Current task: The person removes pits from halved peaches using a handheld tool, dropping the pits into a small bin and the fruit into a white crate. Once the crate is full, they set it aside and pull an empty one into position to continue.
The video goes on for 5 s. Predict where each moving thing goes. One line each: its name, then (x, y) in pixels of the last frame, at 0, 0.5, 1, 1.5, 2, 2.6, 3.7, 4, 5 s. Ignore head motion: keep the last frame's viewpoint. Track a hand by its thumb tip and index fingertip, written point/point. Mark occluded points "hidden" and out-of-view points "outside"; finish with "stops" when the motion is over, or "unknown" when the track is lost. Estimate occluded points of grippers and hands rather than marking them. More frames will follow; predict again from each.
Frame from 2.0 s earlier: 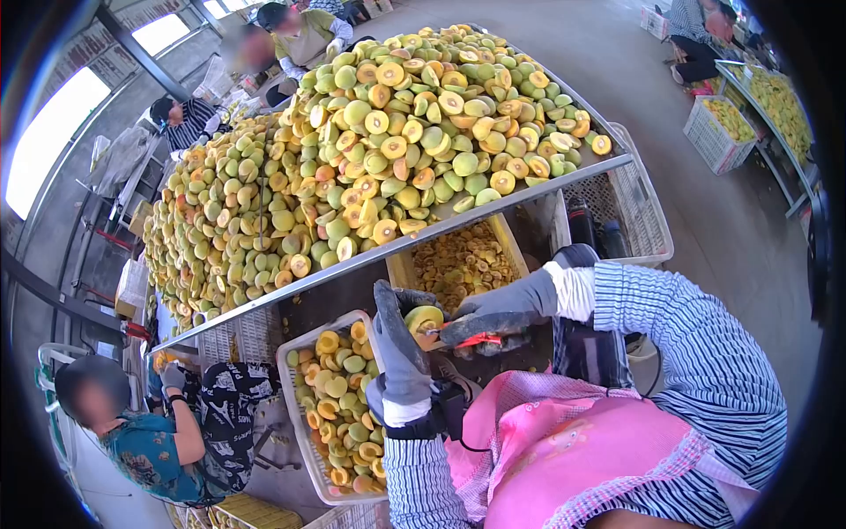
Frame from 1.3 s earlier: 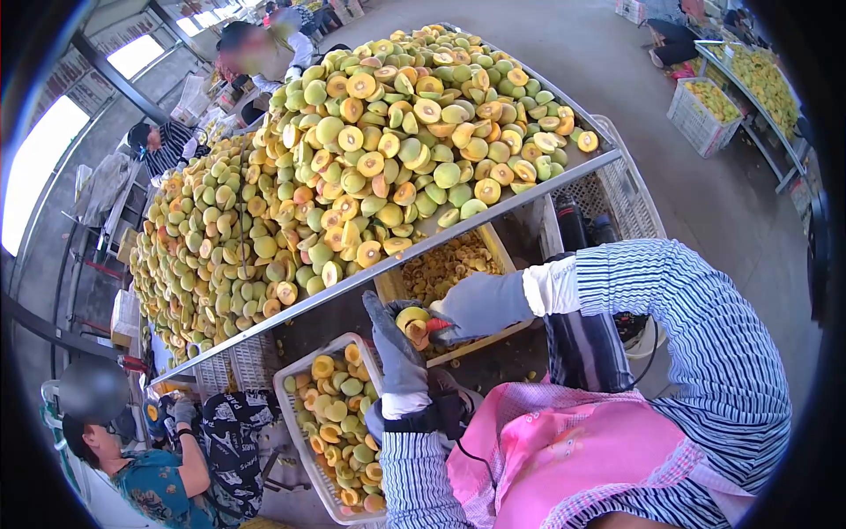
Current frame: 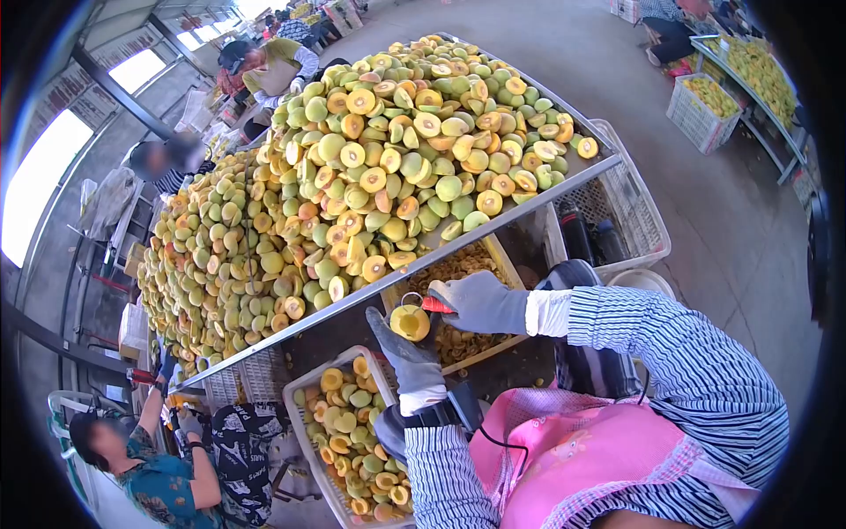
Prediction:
red-handled pitting tool: (434, 304) (443, 236) (370, 251) (417, 387) (425, 398) (460, 340) (364, 254) (336, 268) hidden
peach half: (410, 323) (336, 431) hidden hidden hidden hidden hidden hidden hidden
peach half: (374, 267) (374, 267) (359, 270) (390, 381) (394, 398) (414, 319) (328, 424) hidden hidden
left hand: (415, 312)/(390, 301) (313, 433)/(310, 422) (316, 394)/(309, 382) (369, 387)/(346, 375) (340, 407)/(368, 372) (368, 310)/(404, 299) (312, 421)/(304, 411) (305, 421)/(314, 402) (434, 347)/(415, 329)
right hand: (444, 320)/(441, 295) (448, 248)/(452, 229) (360, 275)/(376, 259) (420, 406)/(427, 374) (420, 419)/(431, 403) (447, 330)/(454, 360) (373, 259)/(365, 243) (339, 281)/(331, 259) (442, 397)/(457, 407)

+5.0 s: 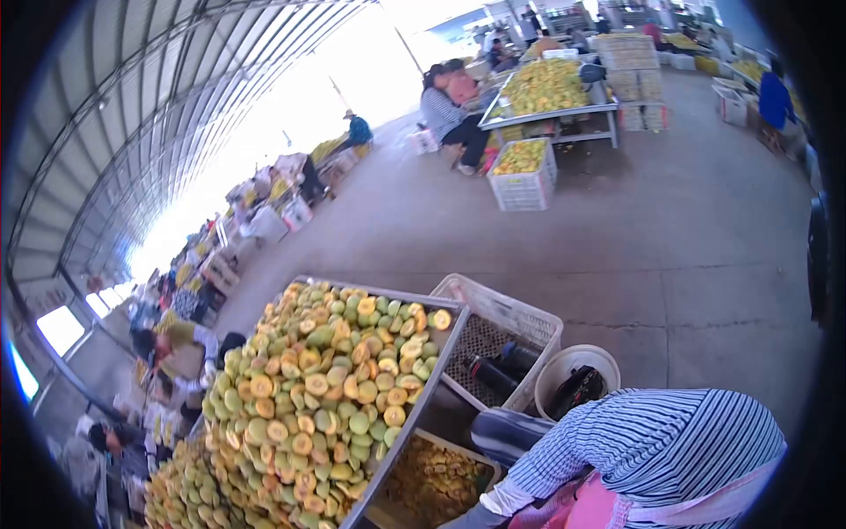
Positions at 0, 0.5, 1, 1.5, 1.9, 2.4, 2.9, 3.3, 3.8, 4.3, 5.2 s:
red-handled pitting tool: hidden hidden hidden outside outside outside outside outside outside (408, 512) (426, 524)

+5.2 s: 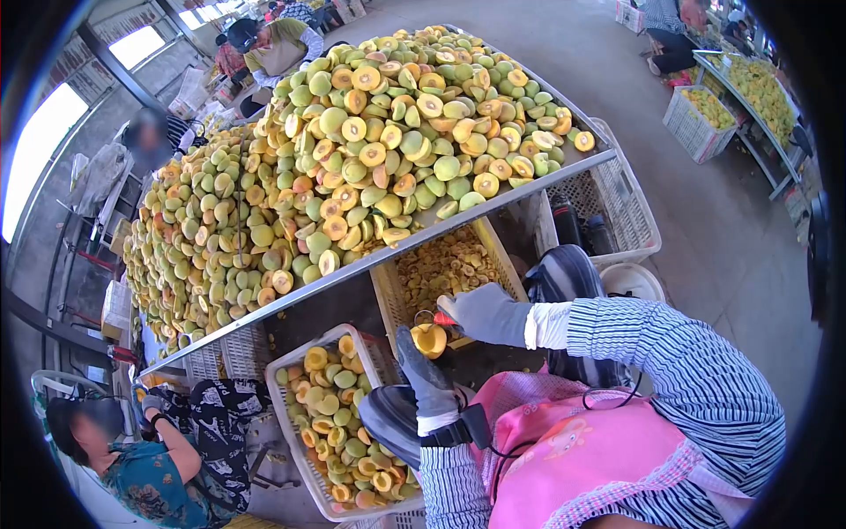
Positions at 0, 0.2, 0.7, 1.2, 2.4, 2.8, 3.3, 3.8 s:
red-handled pitting tool: (443, 319) (462, 276) (438, 166) (398, 278) (426, 307) (428, 283) (439, 273) (414, 139)
peach half: hidden hidden hidden (374, 285) (388, 286) (367, 299) (398, 309) hidden
peach pit: hidden hidden hidden hidden hidden (410, 280) (425, 269) hidden
left hand: (400, 332)/(418, 327) (396, 341)/(409, 339) (310, 365)/(309, 350) (380, 281)/(367, 275) (380, 270)/(391, 275) (340, 297)/(363, 284) (384, 302)/(380, 294) (297, 361)/(294, 349)
right hand: (458, 315)/(456, 303) (466, 285)/(469, 269) (444, 182)/(445, 159) (390, 290)/(405, 274) (402, 299)/(421, 323) (427, 304)/(431, 291) (442, 285)/(443, 270) (410, 157)/(415, 135)

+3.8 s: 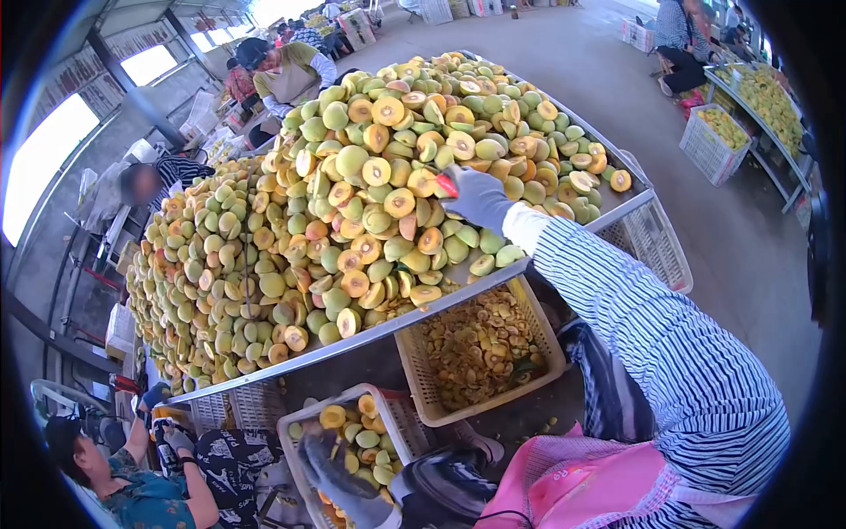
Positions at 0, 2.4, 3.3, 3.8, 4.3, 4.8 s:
red-handled pitting tool: (447, 185) (457, 314) (440, 356) (433, 374) (437, 375) (435, 367)
peach half: (423, 183) (371, 437) hidden hidden hidden hidden
peach half: (399, 202) (399, 202) (411, 360) (412, 375) (416, 378) (414, 371)
left hand: (322, 449)/(316, 431) (369, 423)/(349, 411) (378, 360)/(392, 343) (367, 370)/(394, 353) (372, 358)/(404, 352) (379, 362)/(401, 348)
right hand: (443, 207)/(448, 180) (460, 321)/(462, 296) (433, 377)/(438, 346) (429, 392)/(443, 378) (438, 391)/(442, 365) (430, 383)/(443, 369)

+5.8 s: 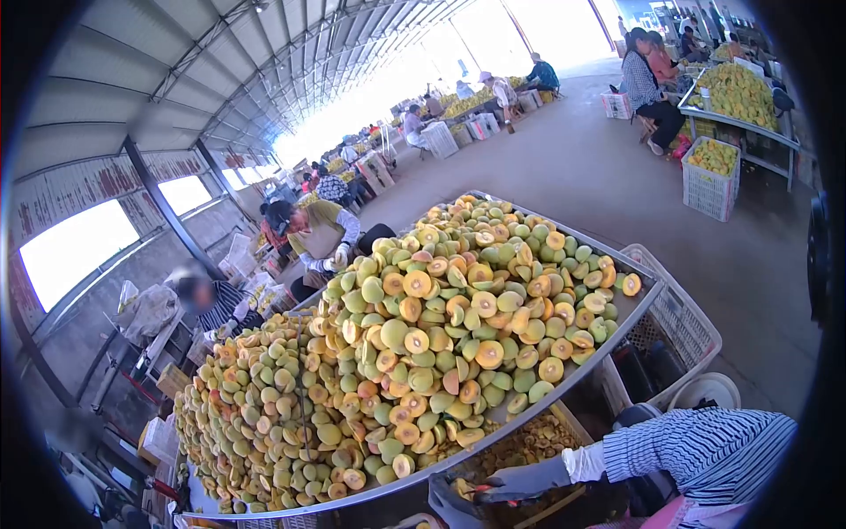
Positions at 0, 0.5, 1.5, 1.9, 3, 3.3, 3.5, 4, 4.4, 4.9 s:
red-handled pitting tool: (481, 489) (482, 495) (493, 506) (500, 516) (502, 514) (560, 490) (530, 479) (453, 422) (472, 478) (467, 455)
peach half: (464, 489) (459, 493) (460, 502) (471, 509) outside outside hidden hidden hidden hidden
peach half: (469, 435) (469, 435) (469, 435) (469, 435) (469, 435) (469, 435) (469, 435) (462, 437) (443, 482) (454, 471)
left hand: (460, 482)/(442, 475) (422, 484)/(451, 481) (416, 491)/(447, 483) (421, 494)/(465, 498) (440, 527)/(448, 520) outside outside (436, 499)/(425, 485) (449, 480)/(430, 471) (458, 474)/(442, 464)
right hand: (476, 497)/(500, 504) (474, 501)/(496, 507) (474, 498)/(498, 519) (484, 514)/(510, 525) (513, 517)/(513, 501) (553, 492)/(560, 478) (533, 489)/(540, 474) (460, 440)/(465, 426) (469, 489)/(473, 470) (463, 474)/(466, 455)

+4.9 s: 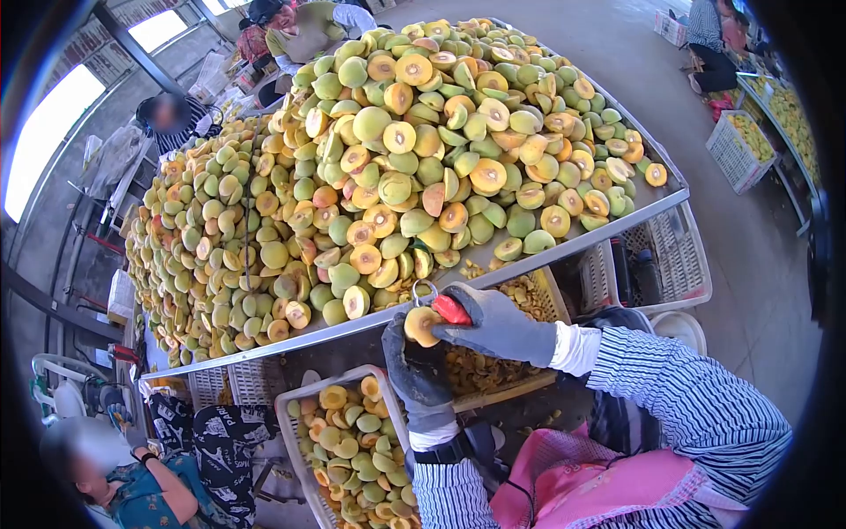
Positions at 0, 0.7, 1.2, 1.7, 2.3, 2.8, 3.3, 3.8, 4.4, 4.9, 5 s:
red-handled pitting tool: (447, 308) (442, 360) (464, 387) (473, 403) (498, 384) (510, 351) (425, 210) (467, 325) (453, 355) (483, 385) (483, 389)
peach half: (422, 325) (414, 356) (420, 371) (430, 387) (446, 409) (430, 446) hidden hidden hidden hidden hidden
peach half: hidden hidden hidden hidden hidden hidden hidden (424, 337) (424, 350) (442, 361) (440, 364)
peach pit: hidden hidden hidden hidden (476, 375) (495, 339) hidden hidden hidden hidden hidden
left hand: (428, 332)/(408, 313) (380, 347)/(380, 330) (397, 352)/(405, 335) (409, 363)/(419, 346) (412, 398)/(425, 384) (390, 440)/(388, 422) (331, 431)/(323, 412) (422, 340)/(414, 318) (416, 340)/(414, 334) (446, 348)/(435, 340) (431, 346)/(433, 341)
right hand: (438, 336)/(444, 307) (439, 377)/(452, 352) (443, 383)/(464, 401) (451, 404)/(478, 414) (506, 403)/(512, 373) (525, 370)/(531, 355) (441, 211)/(428, 197) (452, 352)/(458, 318) (445, 373)/(461, 362) (460, 380)/(475, 397) (460, 390)/(473, 393)

